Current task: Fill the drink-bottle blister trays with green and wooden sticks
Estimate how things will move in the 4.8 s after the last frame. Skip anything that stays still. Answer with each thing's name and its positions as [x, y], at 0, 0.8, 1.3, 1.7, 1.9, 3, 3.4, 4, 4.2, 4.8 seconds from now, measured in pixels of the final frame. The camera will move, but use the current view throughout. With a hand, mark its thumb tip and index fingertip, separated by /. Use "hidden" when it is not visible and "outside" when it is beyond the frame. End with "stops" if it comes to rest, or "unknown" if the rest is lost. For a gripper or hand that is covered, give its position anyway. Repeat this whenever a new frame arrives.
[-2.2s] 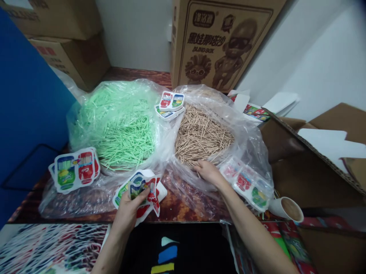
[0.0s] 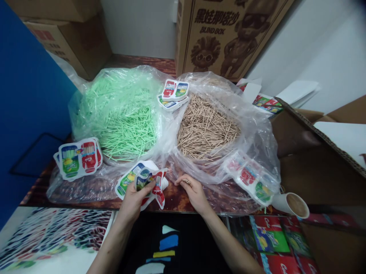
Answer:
drink-bottle printed pouch: [150, 184] [156, 184] [160, 183] [154, 184] [153, 182] [81, 160] [81, 161] [82, 161] [83, 161] [72, 162]
bunch of wooden sticks: [186, 181] [175, 165] [162, 173] hidden hidden hidden hidden hidden hidden hidden
right hand: [180, 181]/[177, 184] [176, 154]/[176, 155] [168, 171]/[163, 166] [161, 181]/[155, 182] [160, 180]/[152, 179] [136, 146]/[136, 149] [126, 139]/[132, 136] [132, 125]/[135, 129] [136, 122]/[136, 125] [133, 128]/[134, 127]

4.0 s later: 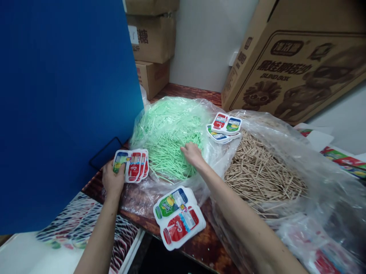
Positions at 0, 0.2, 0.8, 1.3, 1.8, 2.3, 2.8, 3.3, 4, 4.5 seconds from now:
drink-bottle printed pouch: [177, 217] [177, 217] [177, 217] [177, 217] [177, 217] [177, 217] [177, 217] [177, 217] [187, 222] [185, 219]
bunch of green sticks: hidden [187, 149] [192, 157] [195, 157] [196, 187] [196, 202] [225, 218] [229, 223] [227, 225] [226, 226]
left hand: [123, 165]/[117, 161] [123, 165]/[118, 161] [152, 157]/[146, 148] [177, 157]/[174, 151] [193, 167]/[196, 162] [197, 175]/[201, 175] [181, 187]/[182, 184] [178, 207]/[180, 202] [174, 197]/[170, 201] [171, 197]/[169, 196]
right hand: [182, 149]/[182, 152] [186, 147]/[187, 150] [185, 152]/[187, 152] [189, 155]/[191, 154] [186, 184]/[187, 184] [188, 199]/[187, 199] [220, 214]/[216, 216] [227, 224]/[220, 226] [222, 221]/[217, 216] [220, 222]/[213, 223]

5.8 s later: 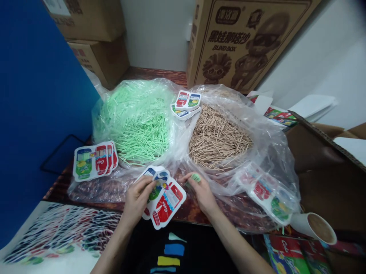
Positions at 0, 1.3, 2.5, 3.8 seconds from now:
drink-bottle printed pouch: [162, 199] [180, 192] [180, 188] [170, 189]
left hand: [155, 183]/[158, 183] [170, 182]/[170, 179] [185, 190]/[180, 194] [175, 190]/[172, 193]
right hand: [189, 176]/[186, 178] [183, 180]/[172, 175] [203, 173]/[204, 182] [232, 152]/[228, 152]

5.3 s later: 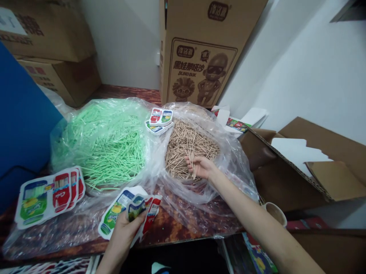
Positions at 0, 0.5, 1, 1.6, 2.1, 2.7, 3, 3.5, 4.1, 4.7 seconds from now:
drink-bottle printed pouch: [144, 211] [153, 207] [179, 178] [168, 168] [170, 182] [149, 186] [156, 184] [132, 184] [135, 195] [130, 201]
bunch of wooden sticks: [192, 165] [190, 177] [187, 198] [185, 194] [180, 201] [175, 198] [171, 213] [176, 188] [173, 197] [193, 162]
left hand: [149, 210]/[150, 207] [158, 208]/[157, 205] [181, 181]/[180, 180] [176, 172]/[177, 171] [176, 185]/[172, 189] [155, 188]/[154, 186] [159, 188]/[159, 187] [141, 187]/[139, 183] [141, 196]/[140, 193] [139, 203]/[137, 194]
right hand: [191, 163]/[186, 159] [189, 174]/[186, 170] [180, 186]/[178, 183] [179, 188]/[178, 189] [175, 190]/[173, 190] [169, 198]/[169, 199] [166, 211]/[164, 213] [168, 193]/[167, 196] [168, 197]/[165, 197] [188, 164]/[186, 164]

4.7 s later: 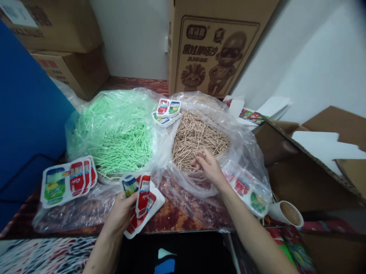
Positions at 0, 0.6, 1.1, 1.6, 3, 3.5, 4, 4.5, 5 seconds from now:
drink-bottle printed pouch: [137, 191] [138, 193] [136, 198] [139, 196] [156, 200] [158, 201] [156, 200] [144, 198] [87, 197]
bunch of wooden sticks: [201, 156] [194, 173] [178, 192] [179, 192] [170, 174] [171, 173] [171, 177] [153, 187] hidden
left hand: [146, 193]/[144, 184] [145, 195]/[143, 190] [143, 197]/[143, 192] [145, 196]/[144, 190] [160, 200]/[159, 199] [160, 200]/[157, 202] [161, 200]/[160, 198] [147, 194]/[148, 192] [84, 194]/[83, 192]
right hand: [195, 158]/[194, 157] [185, 173]/[180, 173] [173, 192]/[168, 195] [173, 192]/[168, 194] [172, 161]/[171, 164] [168, 162]/[168, 166] [169, 168]/[168, 174] [160, 184]/[157, 177] [134, 197]/[126, 185]

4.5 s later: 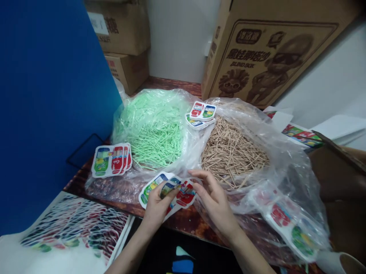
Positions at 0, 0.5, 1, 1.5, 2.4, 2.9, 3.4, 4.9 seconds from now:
drink-bottle printed pouch: [178, 193] [130, 178] [109, 161] stops
bunch of green sticks: hidden hidden hidden hidden [171, 142] [176, 134] [175, 148] [189, 155]
left hand: [179, 189]/[178, 188] [127, 174]/[124, 172] [103, 158]/[90, 151] [106, 162]/[93, 155] [109, 160]/[98, 152] [146, 156]/[149, 154] [146, 163]/[150, 162] [167, 150]/[169, 148]
right hand: [196, 184]/[192, 176] [168, 189]/[162, 176] [162, 158]/[160, 162] [145, 159]/[147, 154] [165, 131]/[168, 137] [170, 130]/[173, 135] [178, 154]/[174, 154] [183, 158]/[185, 163]

